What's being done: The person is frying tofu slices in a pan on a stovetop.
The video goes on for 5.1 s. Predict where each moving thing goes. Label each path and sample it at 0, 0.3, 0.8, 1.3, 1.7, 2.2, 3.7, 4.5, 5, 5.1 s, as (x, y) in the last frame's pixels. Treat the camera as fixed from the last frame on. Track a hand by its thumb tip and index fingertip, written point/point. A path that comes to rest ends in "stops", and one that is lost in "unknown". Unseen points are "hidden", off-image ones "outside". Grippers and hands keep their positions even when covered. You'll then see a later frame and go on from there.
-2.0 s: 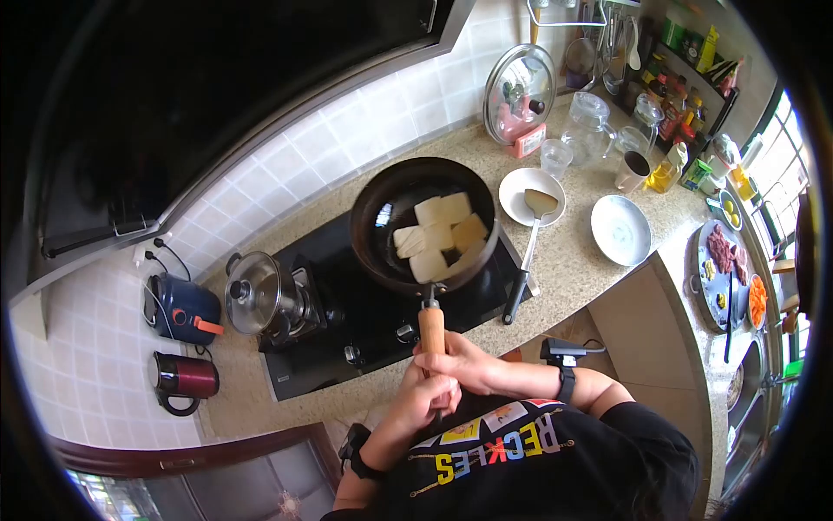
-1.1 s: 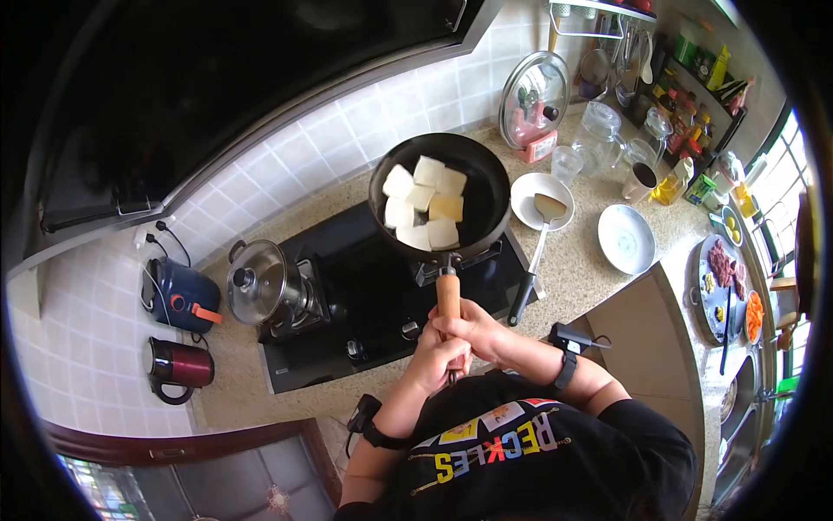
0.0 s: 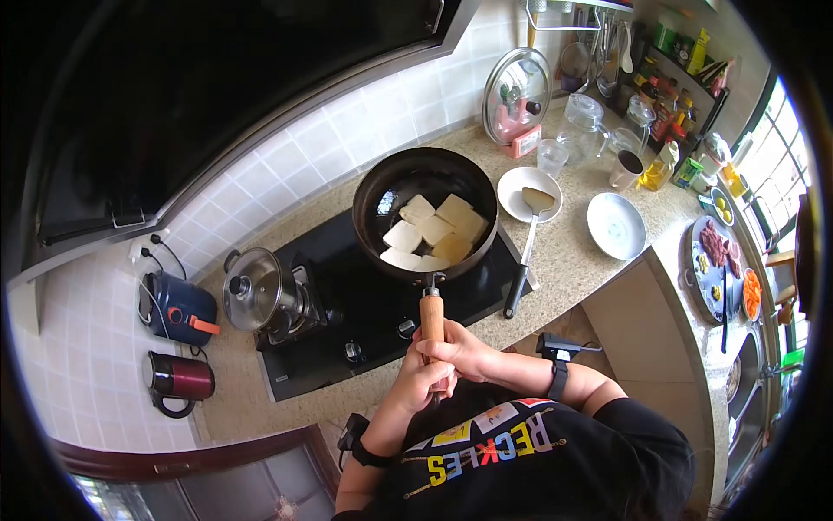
black frying pan with wooden handle: (426, 216) (431, 216) (432, 199) (418, 191) (420, 194) (423, 197) stops
golden browned tofu slice: (452, 247) (452, 243) (452, 224) (437, 214) (438, 216) (440, 219) stops
left hand: (446, 363)/(448, 346) (446, 356)/(451, 342) (442, 332)/(446, 321) (442, 328)/(443, 310) (450, 334)/(446, 313) (458, 337)/(454, 324) stops
right hand: (420, 341)/(416, 336) (421, 335)/(420, 331) (418, 314)/(419, 310) (417, 309)/(416, 305) (423, 313)/(421, 310) (428, 318)/(427, 313) (435, 336)/(437, 323) stops

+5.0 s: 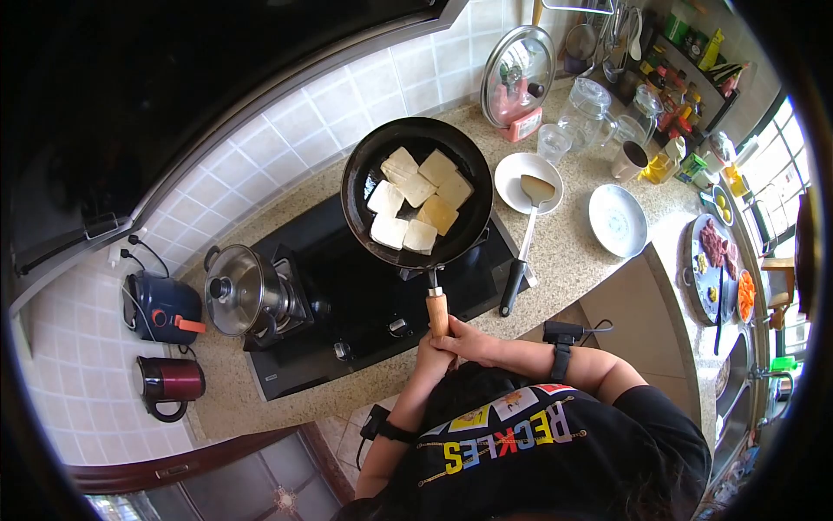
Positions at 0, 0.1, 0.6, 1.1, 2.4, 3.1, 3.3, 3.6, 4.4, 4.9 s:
right hand: (429, 337)/(434, 324) (429, 336)/(434, 323) (430, 337)/(433, 324) (430, 338)/(431, 323) (431, 338)/(431, 324) (430, 337)/(432, 326) (430, 337)/(430, 324) (430, 336)/(430, 324) (419, 319)/(419, 312) (420, 316)/(413, 317)

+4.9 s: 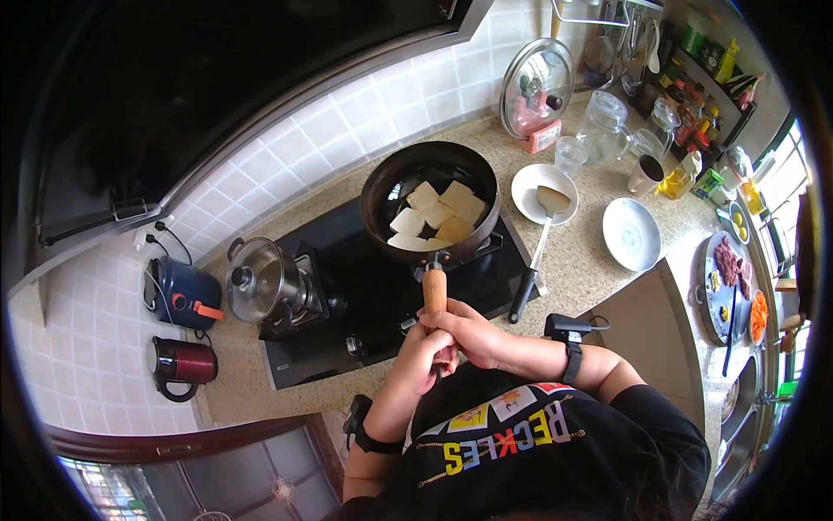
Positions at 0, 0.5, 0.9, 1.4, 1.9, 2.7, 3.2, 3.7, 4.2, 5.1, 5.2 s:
golden browned tofu slice: (454, 231) (454, 227) (457, 230) (455, 234) (455, 234) (468, 212) (458, 214) (452, 226) (449, 218) stops
left hand: (448, 327)/(451, 326) (448, 317)/(454, 320) (454, 331)/(457, 332) (457, 341)/(456, 329) (463, 345)/(455, 324) (461, 376)/(457, 345) (460, 363)/(457, 334) (448, 354)/(445, 324) (451, 343)/(447, 314) (456, 345)/(450, 324) (457, 345)/(452, 324)
right hand: (425, 312)/(419, 313) (430, 299)/(421, 306) (433, 310)/(426, 313) (431, 322)/(427, 322) (422, 321)/(424, 324) (425, 355)/(426, 352) (427, 336)/(428, 335) (417, 329)/(418, 328) (419, 312)/(422, 315) (511, 304)/(543, 285) (512, 306)/(542, 285)

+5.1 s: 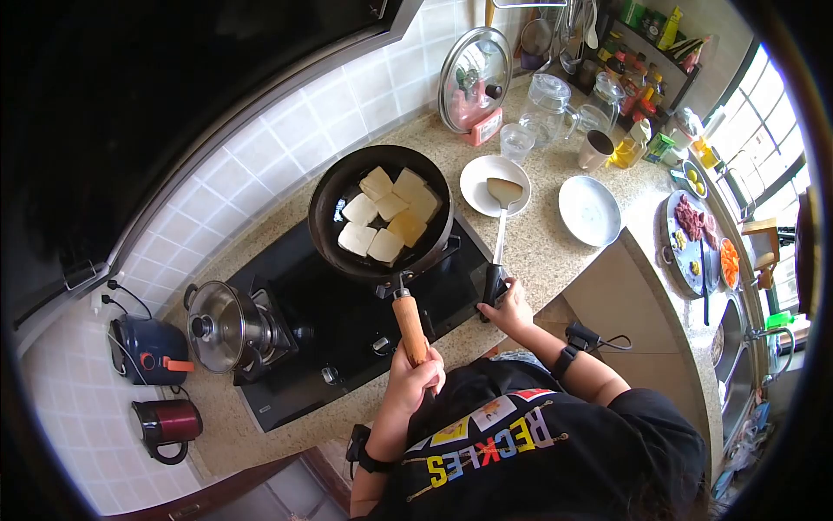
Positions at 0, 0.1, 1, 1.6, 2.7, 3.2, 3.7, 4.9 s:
black frying pan with wooden handle: (381, 215) (381, 216) (371, 222) (367, 226) (368, 226) (367, 227) (367, 227) (375, 222)
metal spatula with black handle: (498, 244) (499, 243) (516, 180) (447, 241) (423, 270) (422, 274) (419, 272) (484, 209)
golden browned tofu slice: (407, 228) (407, 228) (407, 228) (407, 228) (400, 225) (399, 222) (399, 221) (426, 245)
left hand: (437, 362)/(426, 341) (437, 362)/(428, 341) (447, 360)/(434, 346) (454, 359)/(441, 342) (451, 363)/(438, 345) (455, 357)/(443, 343) (454, 355)/(443, 342) (449, 361)/(437, 349)
right hand: (481, 304)/(509, 278) (482, 306)/(508, 279) (587, 249)/(585, 206) (483, 226)/(484, 223) (463, 275)/(473, 268) (450, 287)/(463, 285) (452, 294)/(442, 281) (567, 203)/(525, 203)

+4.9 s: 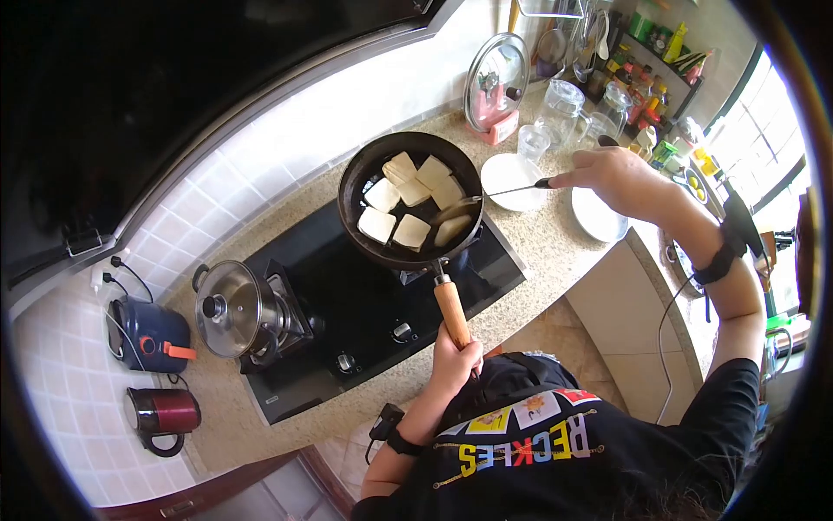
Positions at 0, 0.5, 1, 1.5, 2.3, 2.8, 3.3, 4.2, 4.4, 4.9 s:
black frying pan with wooden handle: (411, 201) (410, 198) (410, 198) (412, 196) (424, 193) (424, 192) (423, 192) (417, 214) (388, 185) (399, 190)
metal spatula with black handle: (521, 189) (495, 199) (514, 159) (565, 158) (519, 217) (516, 212) stops
golden browned tofu slice: (452, 231) (441, 228) (441, 228) (441, 228) (441, 228) (441, 228) (441, 228) (447, 244) (414, 224) hidden
left hand: (480, 340)/(468, 328) (481, 338)/(466, 324) (480, 336)/(468, 326) (477, 336)/(465, 325) (475, 334)/(465, 326) (475, 334)/(465, 324) (475, 334)/(465, 324) (478, 365)/(465, 336) (467, 323)/(462, 312) (474, 331)/(464, 310)
right hand: (598, 183)/(562, 181) (577, 193)/(537, 176) (595, 180)/(563, 150) (620, 209)/(611, 180) (520, 255)/(532, 237) (512, 264)/(526, 241) (517, 268)/(535, 241) (437, 354)/(433, 349) (429, 311)/(425, 310) (436, 317)/(429, 316)

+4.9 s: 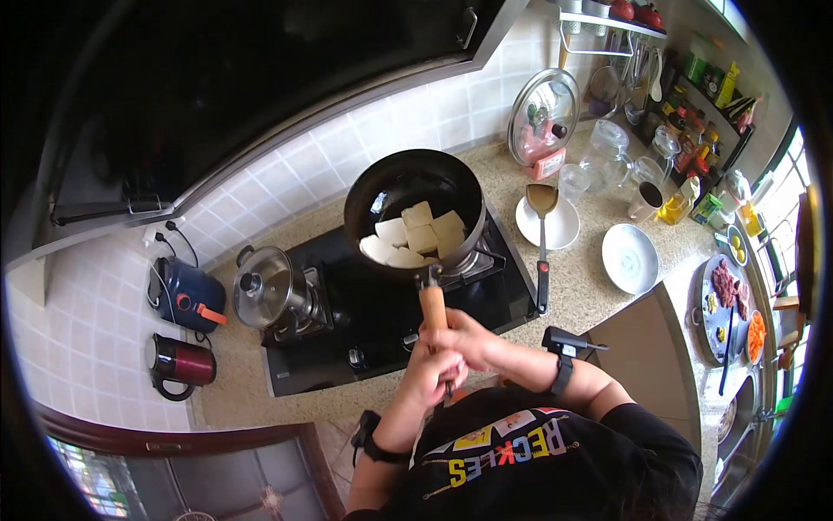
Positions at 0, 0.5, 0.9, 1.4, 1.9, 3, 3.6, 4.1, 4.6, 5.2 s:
black frying pan with wooden handle: (415, 214) (426, 223) (440, 219) (439, 214) (433, 217) (443, 220) (458, 219) (453, 217) (435, 218) (437, 219)
left hand: (456, 350)/(454, 330) (458, 369)/(455, 346) (457, 358)/(459, 338) (454, 352)/(455, 338) (452, 350)/(456, 344) (444, 350)/(451, 357) (458, 347)/(469, 355) (472, 356)/(472, 347) (443, 346)/(444, 331) (447, 324)/(450, 320)
right hand: (426, 330)/(424, 329) (426, 347)/(426, 343) (431, 334)/(430, 333) (428, 330)/(429, 326) (437, 321)/(432, 330) (448, 341)/(437, 353) (472, 349)/(456, 352) (461, 333)/(446, 342) (425, 319)/(415, 324) (438, 294)/(420, 306)

